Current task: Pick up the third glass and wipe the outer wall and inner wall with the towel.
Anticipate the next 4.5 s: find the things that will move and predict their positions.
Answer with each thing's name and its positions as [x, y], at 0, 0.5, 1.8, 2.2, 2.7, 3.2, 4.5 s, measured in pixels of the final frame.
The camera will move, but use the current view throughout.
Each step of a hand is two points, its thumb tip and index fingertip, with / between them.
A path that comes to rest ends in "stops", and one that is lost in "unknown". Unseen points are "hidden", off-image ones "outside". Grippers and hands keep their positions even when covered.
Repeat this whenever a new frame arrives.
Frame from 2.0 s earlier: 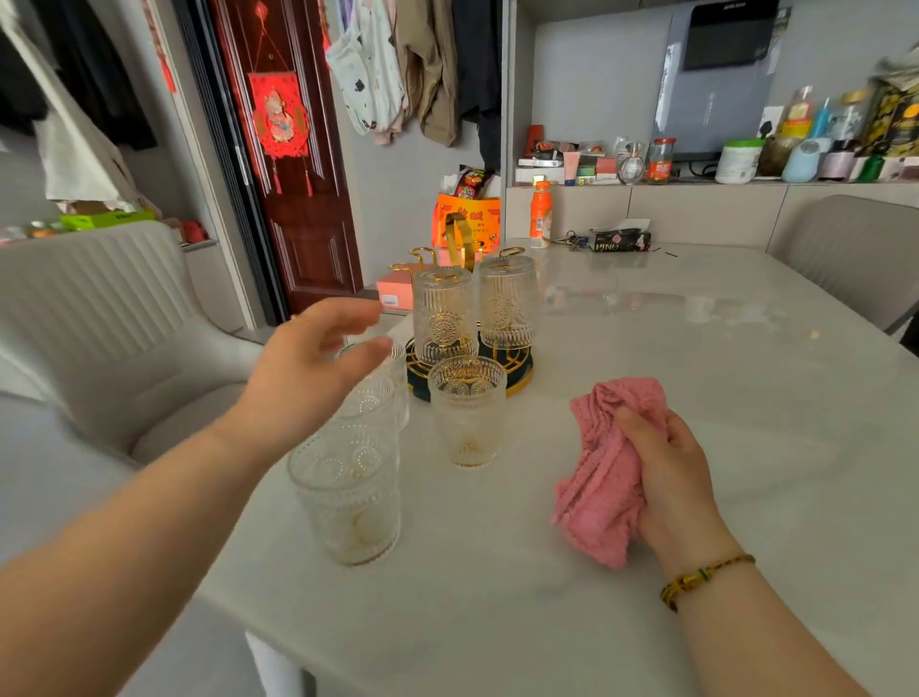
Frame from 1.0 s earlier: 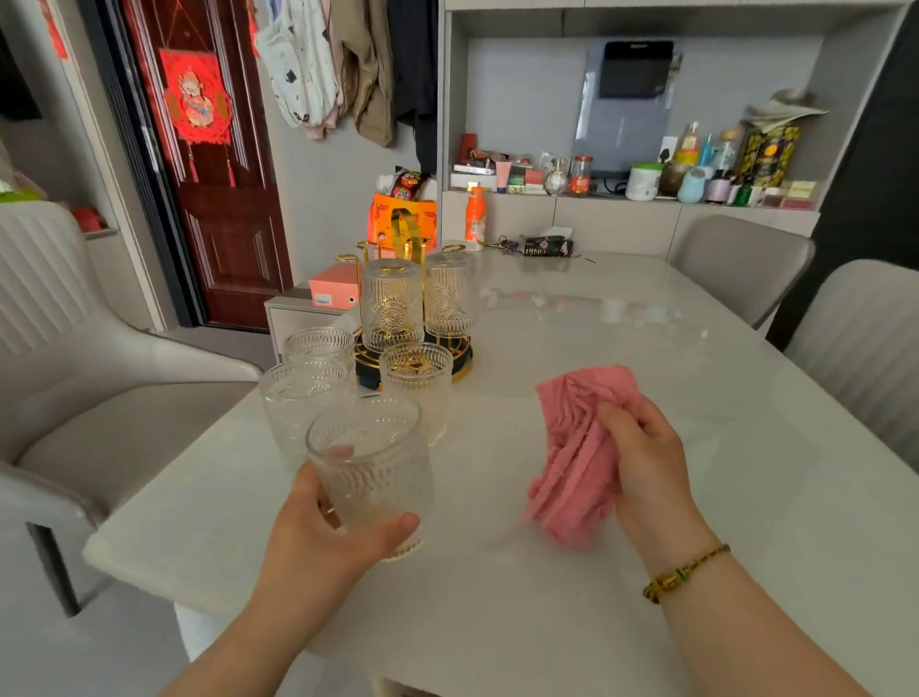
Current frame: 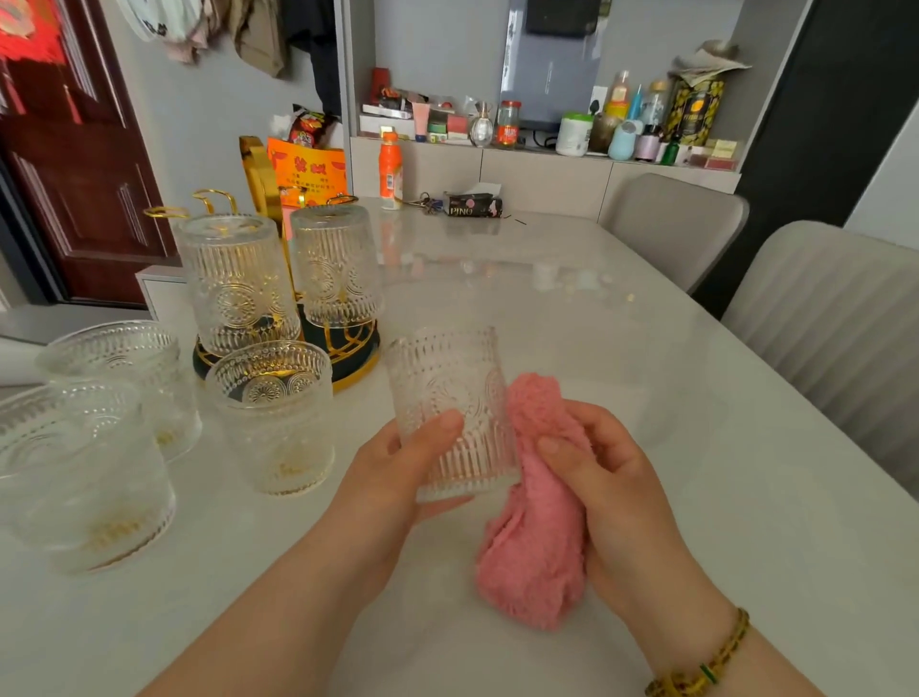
clear embossed drinking glass: [452, 412] [493, 448] [493, 445] [508, 458] [463, 421] [486, 434] [486, 411]
pink towel: [538, 506] [562, 474] [567, 514] [580, 493] [545, 522] [558, 513] [553, 514]
left hand: [458, 429]/[473, 413] [508, 463]/[517, 448] [514, 468]/[530, 463] [514, 479]/[533, 459] [441, 403]/[505, 427] [526, 495]/[535, 451] [481, 428]/[476, 414]
right hand: [515, 441]/[532, 415] [535, 449]/[519, 406] [563, 411]/[571, 404] [550, 428]/[576, 405] [519, 457]/[533, 421] [536, 439]/[558, 400] [534, 437]/[555, 402]

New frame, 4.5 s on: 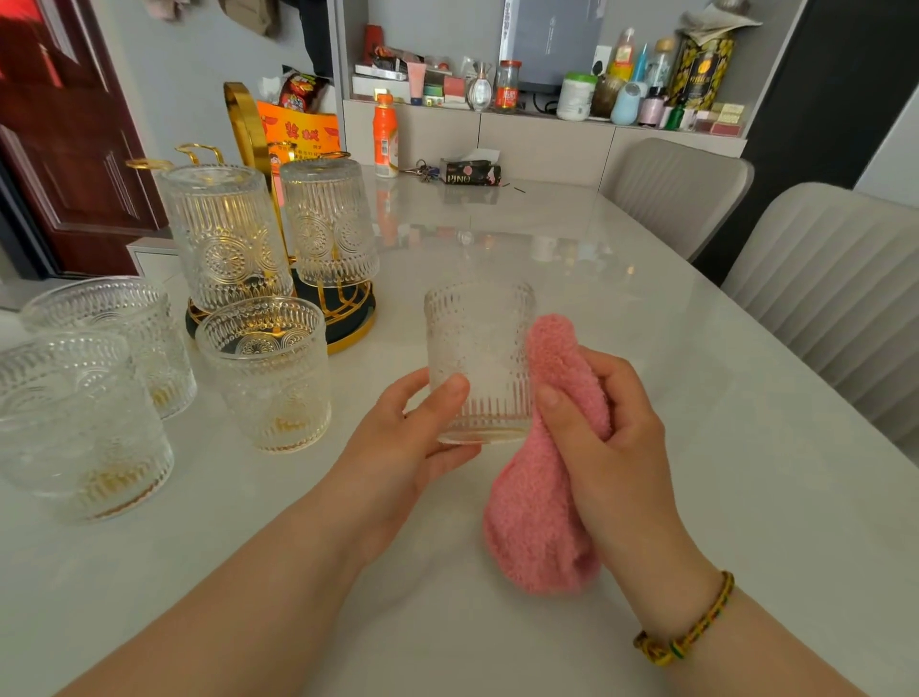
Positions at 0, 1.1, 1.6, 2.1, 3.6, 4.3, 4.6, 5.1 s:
clear embossed drinking glass: [481, 362] [517, 390] [482, 358] [473, 355] [488, 379] [461, 363] [521, 391] [475, 367]
pink towel: [547, 460] [597, 429] [581, 446] [547, 417] [566, 463] [540, 488] [605, 445] [545, 440]
left hand: [476, 376]/[472, 370] [538, 448]/[530, 399] [484, 394]/[503, 372] [483, 364]/[499, 375] [507, 417]/[486, 391] [476, 389]/[470, 378] [508, 425]/[516, 396] [460, 375]/[488, 368]
right hand: [530, 385]/[551, 350] [585, 346]/[606, 324] [595, 362]/[596, 351] [544, 391]/[552, 321] [561, 367]/[584, 356] [514, 391]/[551, 378] [618, 340]/[642, 336] [527, 394]/[546, 320]

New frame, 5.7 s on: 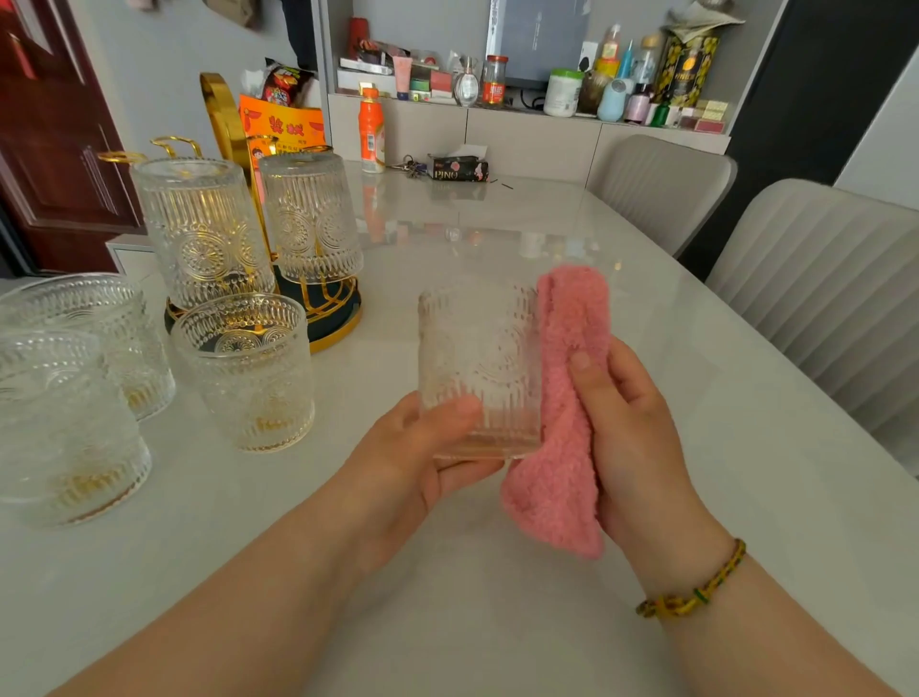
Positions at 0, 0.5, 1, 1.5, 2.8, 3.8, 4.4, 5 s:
clear embossed drinking glass: [481, 369] [491, 376] [487, 370] [467, 339] [439, 343] [454, 368] [460, 356] [457, 345]
pink towel: [564, 414] [577, 414] [565, 425] [529, 419] [507, 462] [517, 424] [528, 411] [528, 434]
left hand: [508, 434]/[510, 389] [485, 427]/[511, 391] [510, 441]/[516, 387] [440, 353]/[429, 353] [421, 358]/[471, 365] [488, 406]/[493, 391] [470, 382]/[502, 394] [437, 338]/[485, 373]
right hand: [542, 357]/[549, 329] [570, 346]/[582, 313] [556, 355]/[572, 317] [514, 376]/[537, 314] [489, 397]/[518, 355] [500, 400]/[520, 313] [511, 390]/[531, 301] [514, 380]/[526, 318]

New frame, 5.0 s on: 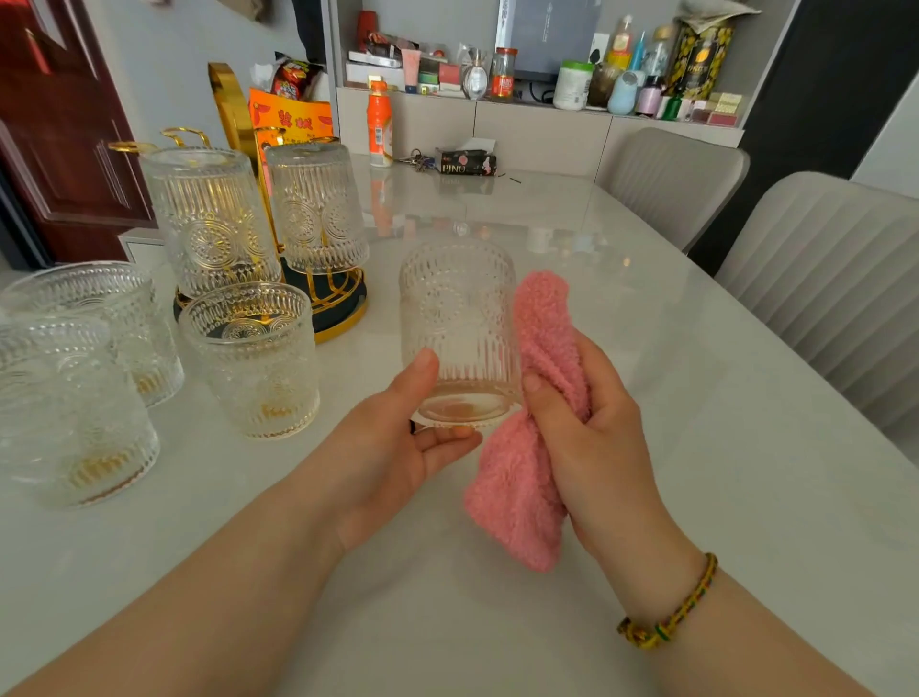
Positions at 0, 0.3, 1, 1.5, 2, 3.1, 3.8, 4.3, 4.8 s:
clear embossed drinking glass: [459, 333] [459, 343] [439, 340] [442, 331] [478, 336] [489, 344] [483, 334] [481, 360] [496, 393]
pink towel: [530, 423] [523, 419] [510, 433] [521, 450] [556, 414] [568, 405] [564, 423] [597, 412] [587, 436]
left hand: [440, 325]/[488, 361] [472, 370]/[475, 366] [459, 366]/[459, 369] [433, 357]/[472, 349] [470, 388]/[514, 357] [478, 388]/[506, 374] [448, 387]/[487, 360] [438, 390]/[449, 334] [437, 392]/[487, 376]
right hand: [517, 369]/[529, 307] [511, 381]/[528, 294] [480, 397]/[491, 319] [495, 398]/[514, 365] [535, 359]/[560, 327] [556, 349]/[575, 335] [557, 350]/[568, 347] [559, 360]/[575, 333] [555, 379]/[564, 343]

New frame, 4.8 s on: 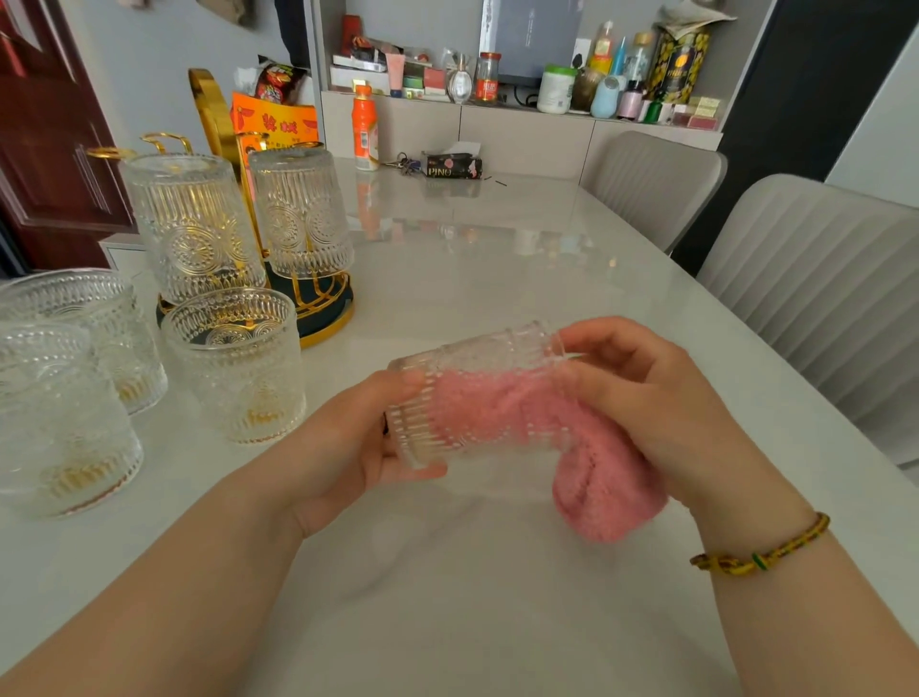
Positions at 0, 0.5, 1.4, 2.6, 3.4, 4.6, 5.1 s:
clear embossed drinking glass: [478, 394] [450, 362] [502, 388] [473, 402] [478, 398] [451, 408] [467, 396]
pink towel: [567, 434] [533, 362] [531, 396] [504, 399] [497, 399] [475, 413] [492, 394]
left hand: [420, 394]/[470, 378] [405, 348]/[449, 364] [457, 343]/[458, 344] [415, 364]/[460, 377] [473, 405]/[476, 376] [412, 362]/[461, 391] [455, 395]/[452, 355]
right hand: [536, 379]/[545, 344] [558, 373]/[544, 304] [519, 378]/[511, 365] [521, 385]/[502, 394] [515, 350]/[498, 390] [451, 461]/[457, 392] [492, 383]/[487, 364]

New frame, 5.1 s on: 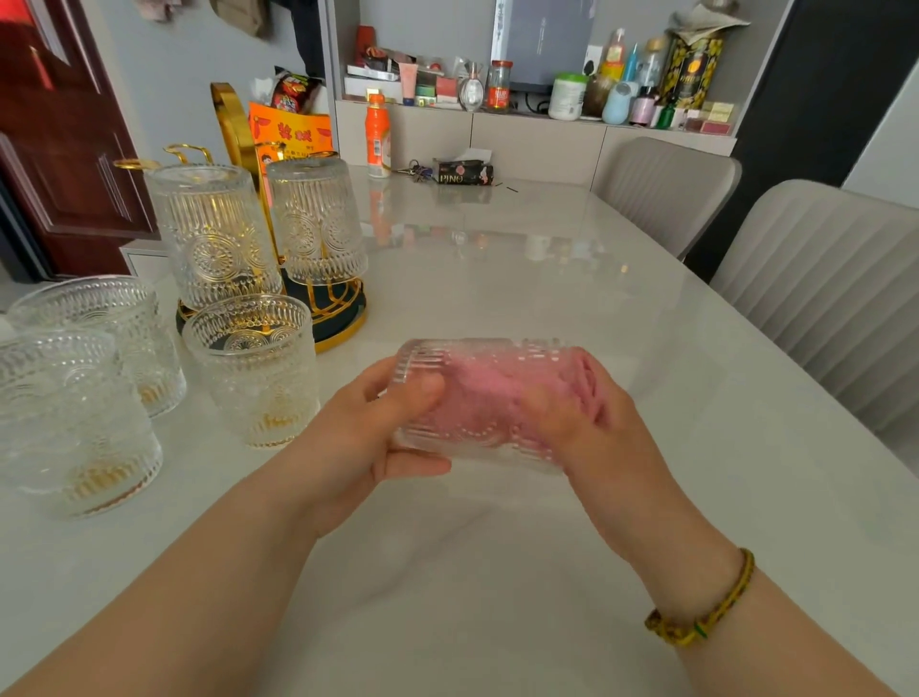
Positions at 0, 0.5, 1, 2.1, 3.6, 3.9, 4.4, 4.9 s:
clear embossed drinking glass: [480, 402] [489, 405] [506, 389] [468, 406] [480, 409] [471, 422] [475, 402] [485, 392]
pink towel: [505, 401] [511, 400] [533, 396] [497, 399] [560, 388] [553, 391] [555, 391] [557, 380]
left hand: [468, 401]/[465, 361] [461, 431]/[469, 347] [484, 459]/[461, 316] [424, 365]/[469, 372] [433, 408]/[483, 379] [421, 342]/[488, 393] [412, 331]/[477, 365] [411, 322]/[464, 353]
right hand: [506, 390]/[500, 371] [543, 355]/[494, 383] [572, 340]/[569, 318] [494, 439]/[500, 399] [520, 377]/[554, 336] [508, 384]/[551, 345] [522, 371]/[562, 353] [523, 354]/[546, 342]

